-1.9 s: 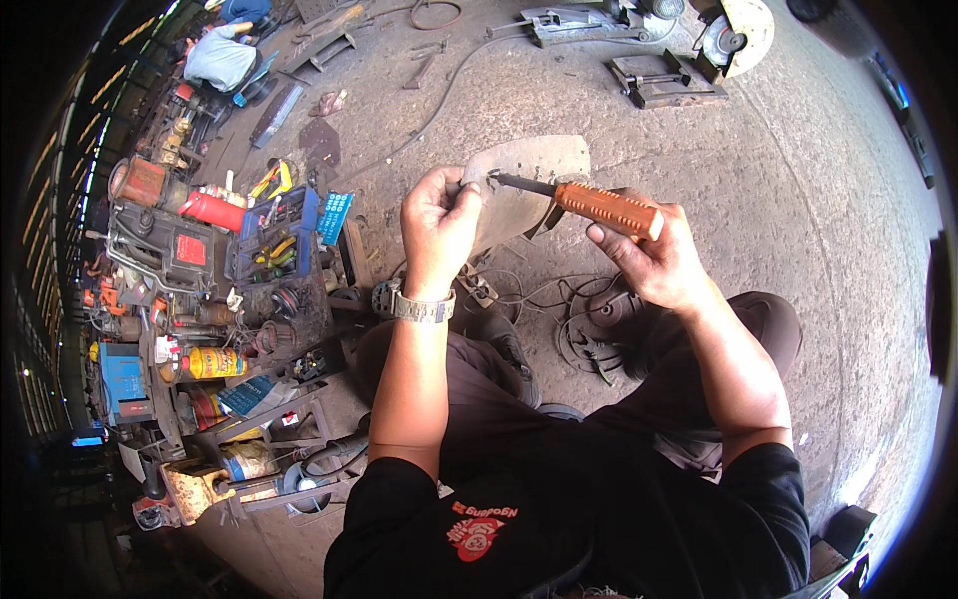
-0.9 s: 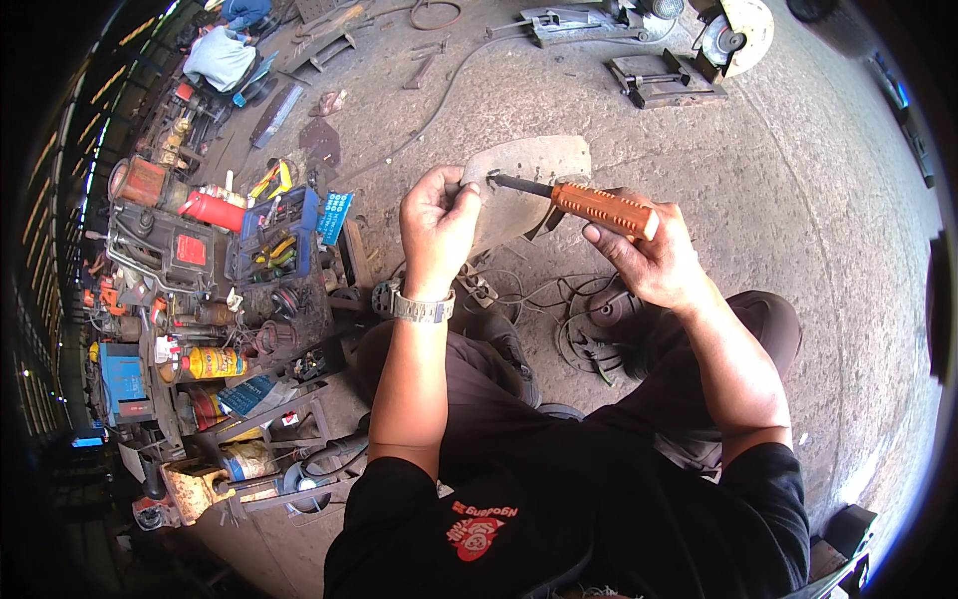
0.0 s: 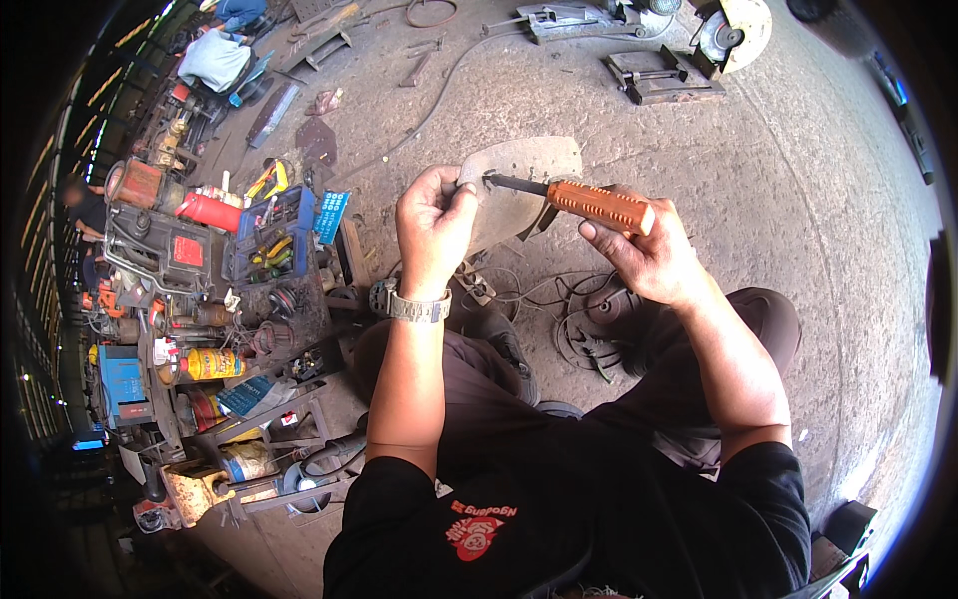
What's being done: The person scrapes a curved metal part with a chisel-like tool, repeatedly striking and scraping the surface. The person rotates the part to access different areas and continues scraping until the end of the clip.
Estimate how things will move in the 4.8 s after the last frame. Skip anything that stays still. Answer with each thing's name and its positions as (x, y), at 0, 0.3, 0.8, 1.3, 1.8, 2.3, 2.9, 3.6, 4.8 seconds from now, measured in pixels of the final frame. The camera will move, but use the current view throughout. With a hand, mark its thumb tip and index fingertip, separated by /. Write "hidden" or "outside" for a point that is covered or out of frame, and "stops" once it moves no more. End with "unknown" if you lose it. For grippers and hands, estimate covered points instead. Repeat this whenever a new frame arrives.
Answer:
worn grey welding mask: (518, 186) (518, 185) (527, 184) (543, 185) (550, 187) (550, 190) (550, 192) (554, 195) (542, 173)
orange pistol-grip tool with black tip: (593, 205) (592, 205) (686, 135) (665, 146) (670, 146) (671, 148) (670, 148) (673, 145) (689, 144)
right hand: (587, 235)/(584, 209) (586, 235)/(581, 208) (663, 152)/(658, 140) (650, 150)/(646, 155) (651, 151)/(654, 148) (653, 152)/(654, 154) (650, 155)/(651, 155) (653, 149)/(655, 150) (666, 146)/(670, 153)

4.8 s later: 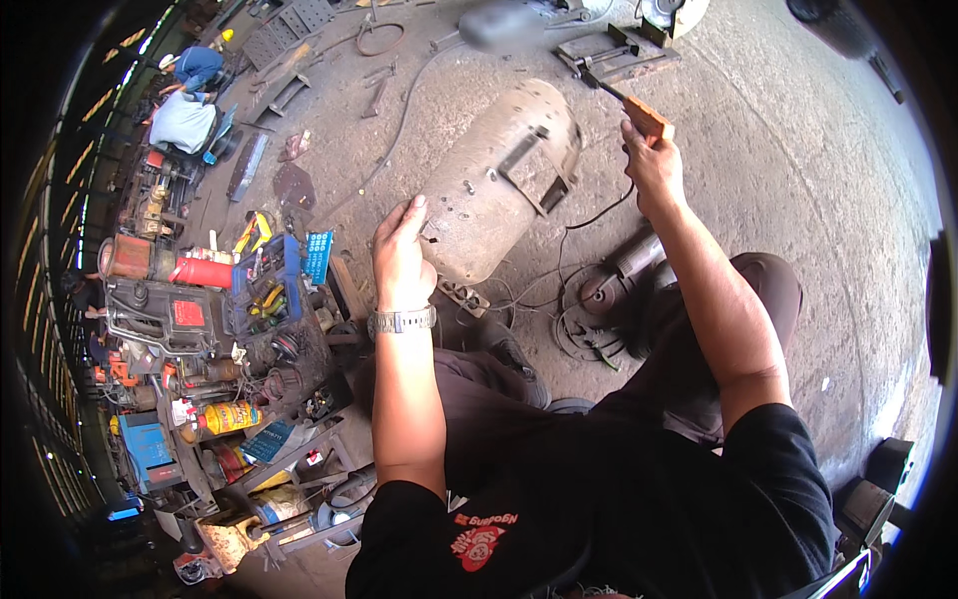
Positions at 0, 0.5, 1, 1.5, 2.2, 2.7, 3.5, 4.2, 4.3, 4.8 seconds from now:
worn grey welding mask: (498, 180) (514, 139) (534, 156) (524, 192) (517, 205) (522, 210) (517, 205) (520, 226) (523, 223) (529, 212)
orange pistol-grip tool with black tip: (644, 117) (630, 137) (631, 129) (607, 139) (595, 141) (597, 145) (592, 139) (585, 150) (581, 149) (584, 142)
left hand: (419, 198)/(427, 193) (427, 199)/(456, 178) (467, 203)/(474, 200) (468, 200)/(471, 187) (447, 195)/(449, 179) (455, 196)/(456, 186) (433, 200)/(432, 187) (448, 213)/(452, 198) (452, 235)/(456, 219) (460, 237)/(463, 217)
right hand: (620, 125)/(628, 130) (619, 131)/(612, 138) (616, 125)/(604, 127) (591, 144)/(587, 148) (577, 153)/(583, 161) (580, 159)/(585, 165) (577, 162)/(583, 155) (572, 165)/(569, 163) (573, 166)/(567, 158) (571, 170)/(569, 146)

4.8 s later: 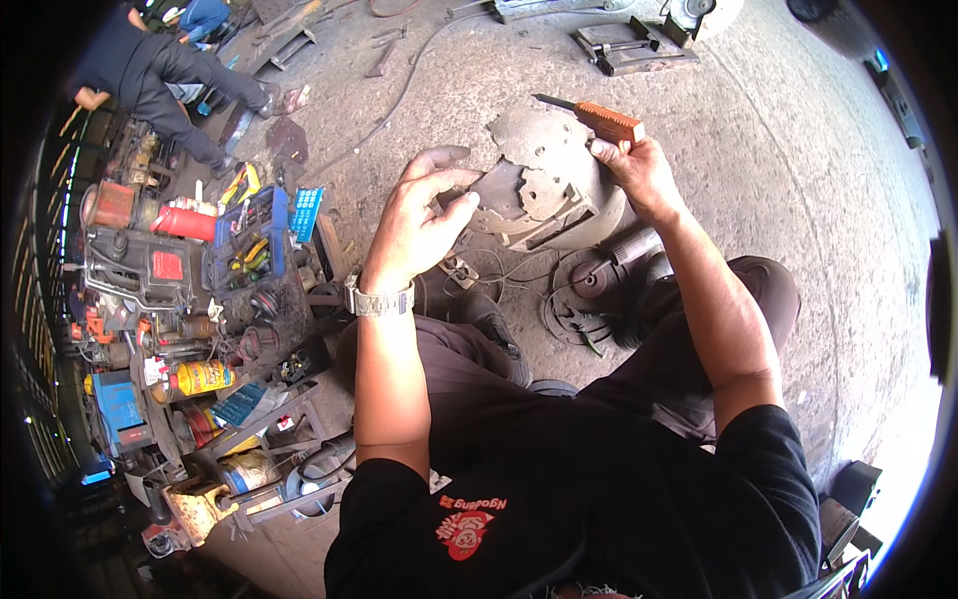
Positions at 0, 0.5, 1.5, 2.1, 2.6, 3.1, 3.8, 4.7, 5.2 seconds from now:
worn grey welding mask: (542, 183) (538, 188) (499, 145) (516, 174) (523, 181) (531, 192) (533, 187) (541, 187) (541, 178)
orange pistol-grip tool with black tip: (605, 121) (593, 131) (636, 131) (643, 124) (648, 119) (641, 127) (649, 125) (657, 125) (662, 124)
left hand: (468, 199)/(474, 179) (477, 170)/(473, 168) (391, 155)/(401, 147) (405, 162)/(414, 176) (423, 175)/(425, 187) (433, 184)/(436, 193) (432, 179)/(439, 186) (443, 177)/(451, 181) (447, 171)/(452, 176)
right hand: (589, 147)/(588, 123) (576, 153)/(575, 128) (619, 134)/(614, 134) (624, 130)/(627, 137) (628, 128)/(627, 132) (624, 130)/(629, 144) (638, 126)/(633, 129) (642, 125)/(639, 131) (649, 120)/(649, 130)

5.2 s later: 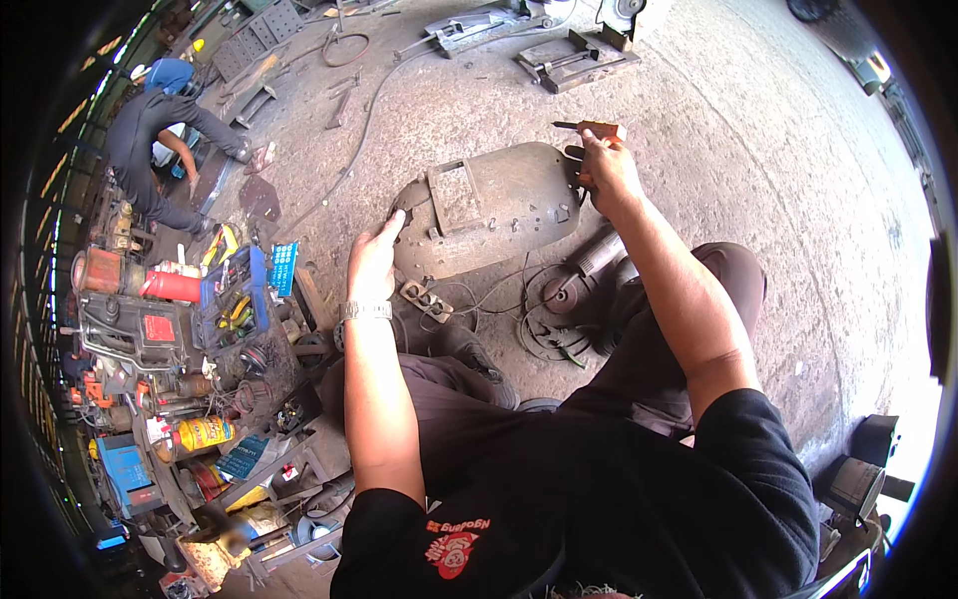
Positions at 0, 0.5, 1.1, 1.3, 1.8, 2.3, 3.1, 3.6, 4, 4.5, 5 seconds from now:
worn grey welding mask: (488, 207) (473, 199) (473, 201) (473, 202) (467, 192) (447, 172) (465, 170) (493, 240) (494, 253) (504, 240) (505, 242)
orange pistol-grip tool with black tip: (597, 132) (593, 132) (591, 137) (591, 138) (589, 134) (567, 142) (568, 126) (528, 157) (505, 177) (543, 153) (534, 155)
left hand: (400, 214)/(406, 218) (404, 214)/(406, 212) (406, 210)/(405, 213) (406, 209)/(408, 214) (378, 205)/(384, 208) (360, 206)/(364, 214) (388, 213)/(391, 229) (467, 227)/(449, 205) (470, 244)/(468, 228) (468, 234)/(471, 227) (473, 237)/(477, 208)
right hand: (583, 131)/(586, 141) (579, 130)/(580, 140) (576, 137)/(579, 147) (577, 139)/(577, 145) (573, 141)/(574, 141) (543, 154)/(548, 142) (538, 151)/(543, 134) (512, 200)/(515, 173) (501, 221)/(489, 176) (522, 181)/(531, 160) (518, 188)/(522, 174)

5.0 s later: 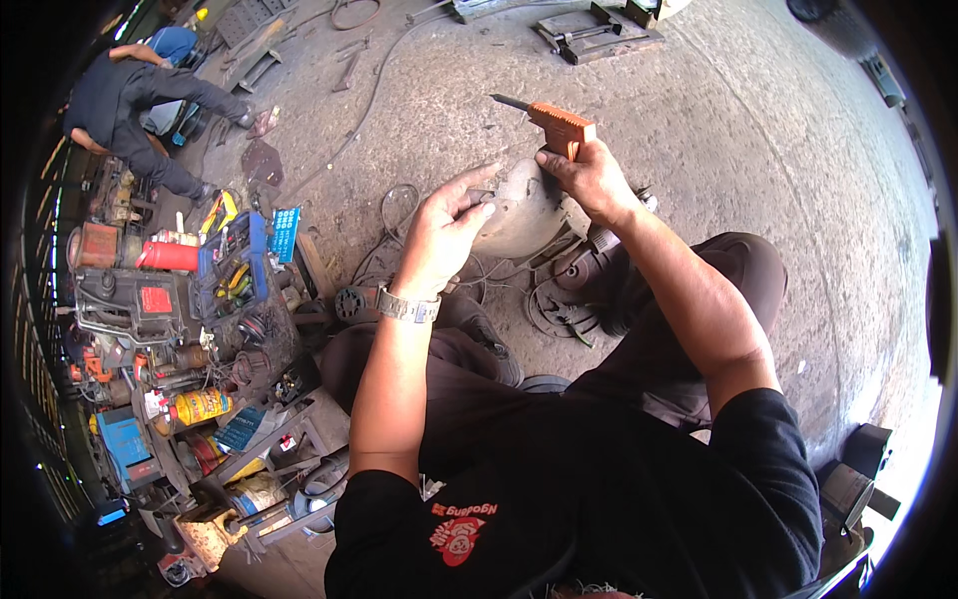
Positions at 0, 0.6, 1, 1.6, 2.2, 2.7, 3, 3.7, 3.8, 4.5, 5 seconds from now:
worn grey welding mask: (524, 214) (531, 224) (497, 203) (473, 203) (475, 204) (476, 210) (474, 215) (491, 205) (490, 219) (512, 222) (517, 228)
orange pistol-grip tool with black tip: (558, 124) (551, 125) (596, 152) (548, 186) (545, 188) (553, 178) (541, 194) (581, 131) (553, 137) (542, 139) (547, 148)
left hand: (490, 207)/(495, 177) (497, 211)/(507, 186) (457, 196)/(461, 168) (442, 194)/(444, 163) (446, 192)/(446, 162) (438, 183)/(437, 168) (438, 183)/(437, 180) (483, 187)/(478, 188) (483, 202)/(478, 199) stops
right hand: (540, 158)/(544, 143) (535, 153)/(542, 133) (580, 170)/(580, 153) (542, 210)/(548, 186) (543, 211)/(548, 187) (547, 203)/(551, 182) (538, 219)/(543, 195) (560, 156)/(560, 129) (537, 159)/(536, 134) (528, 167)/(527, 139) (531, 178)/(531, 155)

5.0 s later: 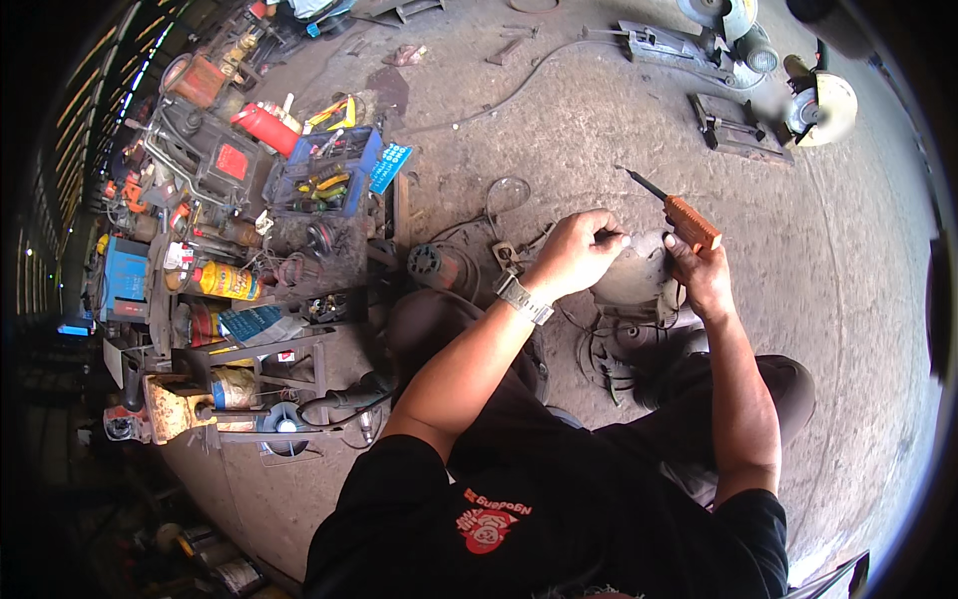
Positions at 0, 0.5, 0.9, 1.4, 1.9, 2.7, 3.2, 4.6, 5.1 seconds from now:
worn grey welding mask: (635, 276) (637, 259) (612, 222) (609, 214) (600, 225) (604, 242) (622, 255) (627, 268) (624, 263)
orange pistol-grip tool with black tip: (689, 222) (717, 230) (726, 241) (712, 244) (703, 241) (695, 217) (707, 211) (675, 230) (673, 225)
left hand: (623, 241)/(617, 239) (616, 239)/(612, 238) (615, 232)/(610, 224) (582, 212)/(579, 212) (578, 208)/(574, 208) (593, 212)/(587, 210) (611, 226)/(606, 224) (387, 120)/(309, 116) (110, 327)/(62, 282)
right hand: (666, 240)/(670, 219) (691, 241)/(696, 227) (714, 256)/(714, 247) (702, 263)/(707, 245) (694, 255)/(701, 230) (691, 239)/(687, 205) (694, 234)/(698, 204) (666, 257)/(667, 237) (664, 249)/(666, 227)

